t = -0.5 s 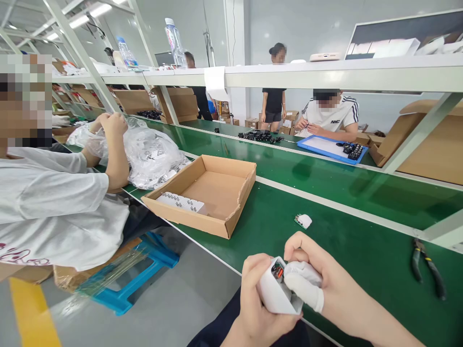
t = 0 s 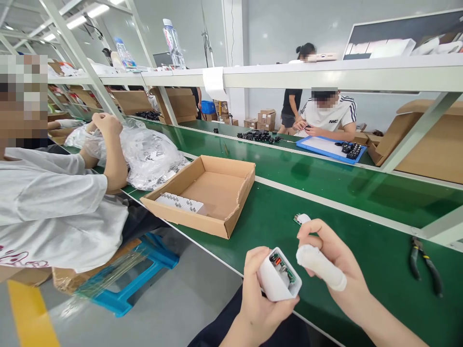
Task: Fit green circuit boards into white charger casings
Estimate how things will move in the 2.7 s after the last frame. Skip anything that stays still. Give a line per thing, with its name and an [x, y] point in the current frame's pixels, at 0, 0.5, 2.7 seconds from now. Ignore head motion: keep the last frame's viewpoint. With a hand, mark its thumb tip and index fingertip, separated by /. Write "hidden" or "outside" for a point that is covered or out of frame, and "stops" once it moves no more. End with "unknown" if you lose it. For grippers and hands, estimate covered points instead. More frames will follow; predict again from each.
white charger casing with board inside: [279, 276] [285, 248] [334, 189]
white lump of putty: [318, 229] [324, 214] hidden
left hand: [295, 297]/[271, 254] [292, 256]/[284, 232] unknown
right hand: [300, 249]/[300, 242] [326, 211]/[323, 209] [325, 210]/[320, 210]

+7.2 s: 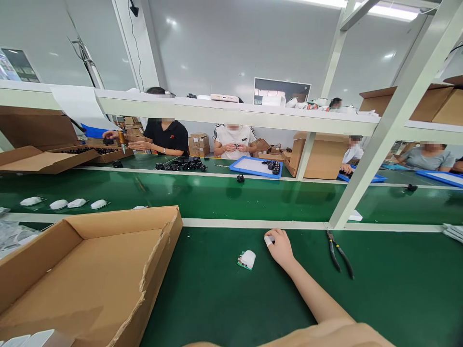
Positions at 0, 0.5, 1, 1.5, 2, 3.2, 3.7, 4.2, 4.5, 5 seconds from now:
green circuit board with white pad: [247, 259] [247, 259] [248, 260] [257, 249] [256, 243] [253, 251] [257, 244] [261, 238] [257, 242] [255, 243]
white charger casing: hidden hidden hidden hidden hidden [234, 256] [229, 248] [223, 245] [222, 244] [234, 260]
right hand: [269, 238]/[265, 239] [269, 237]/[265, 239] [249, 272]/[244, 254] [258, 251]/[250, 240] [262, 248]/[251, 238] [257, 256]/[248, 247] unknown

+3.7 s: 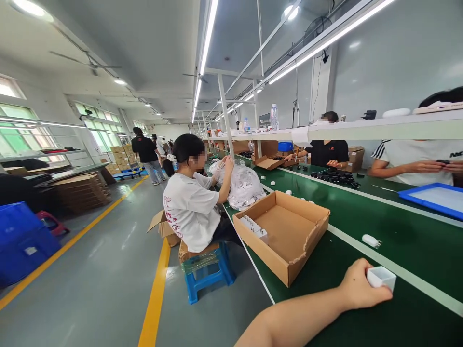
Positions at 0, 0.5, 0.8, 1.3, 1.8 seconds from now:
green circuit board with white pad: [439, 324] [456, 324] [440, 321] [433, 318] [420, 319]
white charger casing: [381, 279] [372, 270] [372, 266] [396, 291] [378, 270]
left hand: [398, 301]/[376, 280] [375, 284]/[375, 267] [376, 279]/[373, 257] [393, 306]/[396, 273] [391, 282]/[377, 262]

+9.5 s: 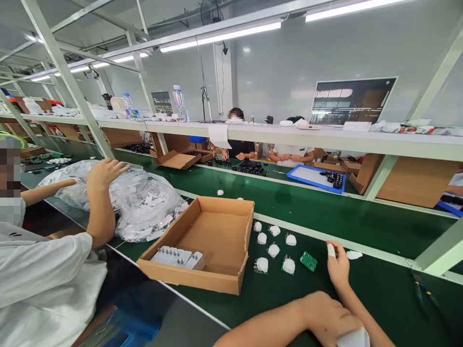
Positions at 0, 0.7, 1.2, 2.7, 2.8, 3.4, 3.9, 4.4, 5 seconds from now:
green circuit board with white pad: [309, 261] [309, 262] [344, 264] [342, 267] [341, 266] [346, 279] [341, 280] stops
white charger casing: [352, 338] [287, 241] [317, 268] [332, 284] [332, 284] [322, 273] [324, 282] stops
left hand: outside/[355, 332] [295, 248]/[284, 233] [323, 277]/[318, 255] [341, 300]/[338, 279] [341, 299]/[338, 278] [324, 289]/[328, 264] [325, 298]/[333, 269] stops
right hand: [328, 246]/[324, 244] [307, 267]/[304, 253] [347, 270]/[335, 256] [346, 269]/[337, 260] [344, 270]/[337, 259] [346, 293]/[346, 267] [341, 298]/[342, 271] stops

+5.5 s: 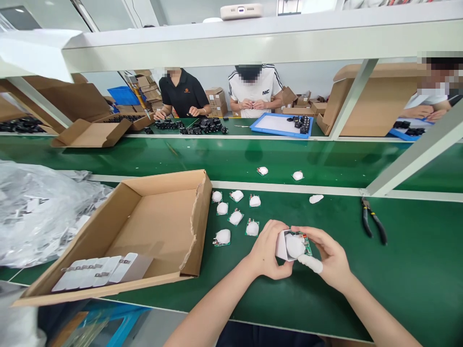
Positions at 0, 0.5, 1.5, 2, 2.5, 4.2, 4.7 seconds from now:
green circuit board with white pad: [296, 245] [297, 243] [296, 248] [288, 245] [289, 214] hidden hidden
white charger casing: [283, 245] [283, 243] [286, 247] [288, 250] [291, 215] [324, 174] [324, 174]
left hand: [287, 260]/[292, 232] [288, 260]/[292, 232] [289, 261]/[294, 233] [294, 249]/[295, 240] [284, 231]/[278, 214] unknown
right hand: [297, 255]/[298, 231] [297, 253]/[298, 229] [303, 255]/[293, 227] [286, 250]/[279, 236] [286, 209]/[286, 206] unknown

